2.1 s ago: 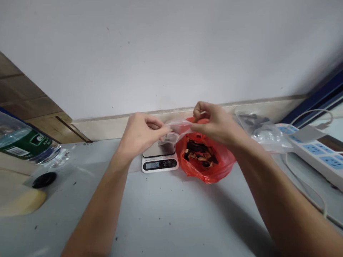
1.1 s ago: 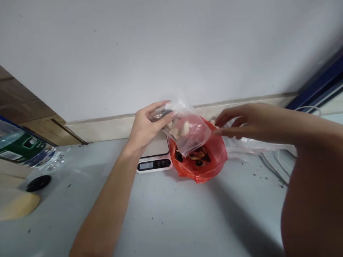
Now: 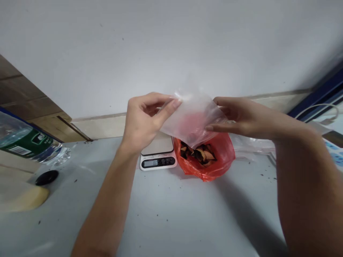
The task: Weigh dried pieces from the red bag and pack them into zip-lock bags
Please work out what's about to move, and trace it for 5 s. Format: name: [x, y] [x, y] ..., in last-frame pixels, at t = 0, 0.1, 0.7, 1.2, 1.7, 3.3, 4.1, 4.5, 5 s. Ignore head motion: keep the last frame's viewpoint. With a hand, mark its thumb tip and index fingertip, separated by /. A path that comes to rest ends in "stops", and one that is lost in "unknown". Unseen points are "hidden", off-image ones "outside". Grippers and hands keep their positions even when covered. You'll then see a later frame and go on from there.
clear zip-lock bag: hidden hidden [154, 112] [104, 149] [117, 155] stops
clear zip-lock bag: hidden hidden hidden hidden hidden [257, 124] [165, 128] [163, 135] [162, 138]
left hand: [182, 101]/[180, 106] [181, 102]/[179, 99] [143, 84]/[143, 109] [108, 134]/[105, 143] [125, 149]/[133, 137] [199, 130]/[202, 122] [152, 113]/[148, 113] [166, 133]/[162, 131] [169, 141]/[172, 143]
right hand: [201, 127]/[209, 124] [201, 128]/[207, 128] [193, 111]/[201, 111] [124, 147]/[121, 154] [128, 169]/[126, 174] [260, 102]/[260, 102] [184, 129]/[193, 137] [165, 136]/[183, 137] [162, 142]/[177, 142]

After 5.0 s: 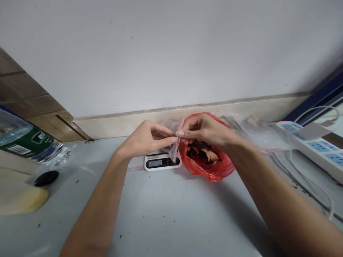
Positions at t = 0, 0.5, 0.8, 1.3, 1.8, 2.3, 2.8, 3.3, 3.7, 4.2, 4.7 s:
clear zip-lock bag: [170, 137] [170, 133] [178, 126] [192, 114] [209, 123] [206, 100] [202, 108] [231, 124] [197, 116] [129, 123] [114, 155]
left hand: [177, 140]/[180, 143] [163, 132]/[166, 136] [174, 126]/[178, 130] [163, 108]/[162, 103] [195, 108]/[196, 109] [185, 91]/[185, 90] [194, 108]/[188, 103] [200, 126]/[198, 119] [189, 105]/[180, 89] [127, 112]/[118, 109] [124, 150]/[119, 142]
right hand: [172, 141]/[185, 141] [179, 133]/[192, 133] [186, 129]/[178, 133] [201, 126]/[188, 102] [220, 127]/[220, 120] [212, 128]/[214, 129] [211, 128]/[216, 132] [212, 128]/[227, 132] [211, 123]/[218, 123] [165, 113]/[169, 115] [121, 172]/[125, 173]

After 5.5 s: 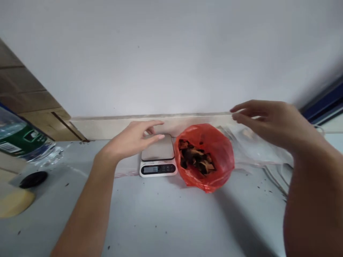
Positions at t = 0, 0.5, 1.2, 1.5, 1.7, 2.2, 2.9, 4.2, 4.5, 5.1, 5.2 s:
clear zip-lock bag: hidden hidden [226, 143] [185, 134] [179, 137] [177, 144] [173, 145] [188, 121] [205, 130] [226, 133] [233, 122]
left hand: [163, 135]/[163, 126] [201, 156]/[198, 157] [190, 133]/[187, 130] [168, 116]/[157, 127] [161, 118]/[154, 125] [182, 139]/[175, 142] [174, 142]/[177, 152] [159, 111]/[157, 102] [175, 115]/[167, 107] [206, 119]/[210, 116] [202, 115]/[204, 109]

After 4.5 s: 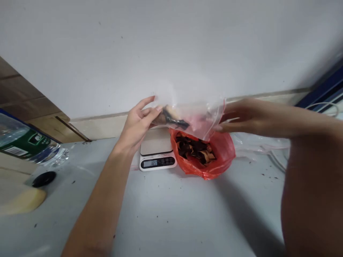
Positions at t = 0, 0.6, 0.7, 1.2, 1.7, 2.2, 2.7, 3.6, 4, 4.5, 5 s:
clear zip-lock bag: [189, 116] [211, 116] [216, 103] [193, 103] [169, 117] [98, 153] [109, 160] [122, 153] stops
clear zip-lock bag: hidden hidden hidden hidden hidden hidden hidden hidden [245, 134] [225, 124] [172, 128]
left hand: [167, 106]/[160, 99] [199, 106]/[202, 102] [194, 103]/[196, 96] [168, 95]/[166, 87] [160, 102]/[154, 107] [106, 129]/[101, 140] [122, 152]/[127, 146] [162, 125]/[170, 133] [194, 139]/[194, 148] [192, 115]/[191, 100] [152, 108]/[147, 112]
right hand: [210, 132]/[200, 130] [215, 121]/[224, 121] [216, 117]/[222, 123] [210, 115]/[215, 114] [197, 138]/[197, 136] [129, 136]/[124, 138] [131, 169]/[130, 174] [216, 116]/[215, 118] [239, 128]/[237, 127] [223, 116]/[221, 117] [189, 130]/[199, 135]

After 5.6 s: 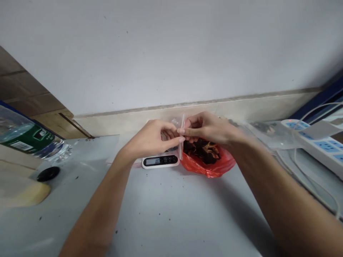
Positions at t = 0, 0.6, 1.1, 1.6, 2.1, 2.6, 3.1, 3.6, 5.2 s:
clear zip-lock bag: [176, 136] [177, 129] [183, 119] [197, 114] [221, 103] [210, 111] [142, 126] [105, 154] [118, 152]
clear zip-lock bag: hidden hidden hidden hidden hidden hidden hidden [214, 131] [241, 133]
left hand: [183, 139]/[182, 145] [163, 131]/[164, 138] [160, 104]/[162, 99] [179, 101]/[172, 102] [202, 112]/[192, 90] [191, 102]/[182, 90] [146, 116]/[140, 117] [116, 139]/[110, 144] [197, 132]/[196, 144]
right hand: [170, 136]/[188, 138] [188, 128]/[199, 127] [184, 139]/[173, 108] [224, 131]/[229, 135] [221, 121]/[226, 125] [210, 110]/[217, 111] [176, 125]/[189, 127] [128, 160]/[129, 167] [246, 125]/[247, 129]

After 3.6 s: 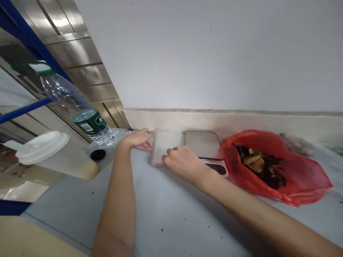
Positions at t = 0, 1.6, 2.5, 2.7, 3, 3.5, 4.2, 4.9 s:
clear zip-lock bag: [166, 148] [197, 150] stops
clear zip-lock bag: [303, 148] [324, 156] [275, 142] [246, 136] [249, 145] [245, 141] [263, 126] [274, 132]
left hand: [161, 133]/[152, 137] [276, 145]/[270, 159] [262, 113]/[244, 96] [220, 115]/[215, 100] [253, 146]/[246, 143] [239, 141]/[240, 149] [241, 108]/[235, 103] [300, 113]/[287, 114]
right hand: [171, 157]/[169, 164] [340, 147]/[341, 154] [304, 133]/[302, 124] [291, 148]/[301, 151] [269, 150]/[274, 152] [258, 147]/[277, 150] [267, 146]/[250, 107] [301, 146]/[292, 137]

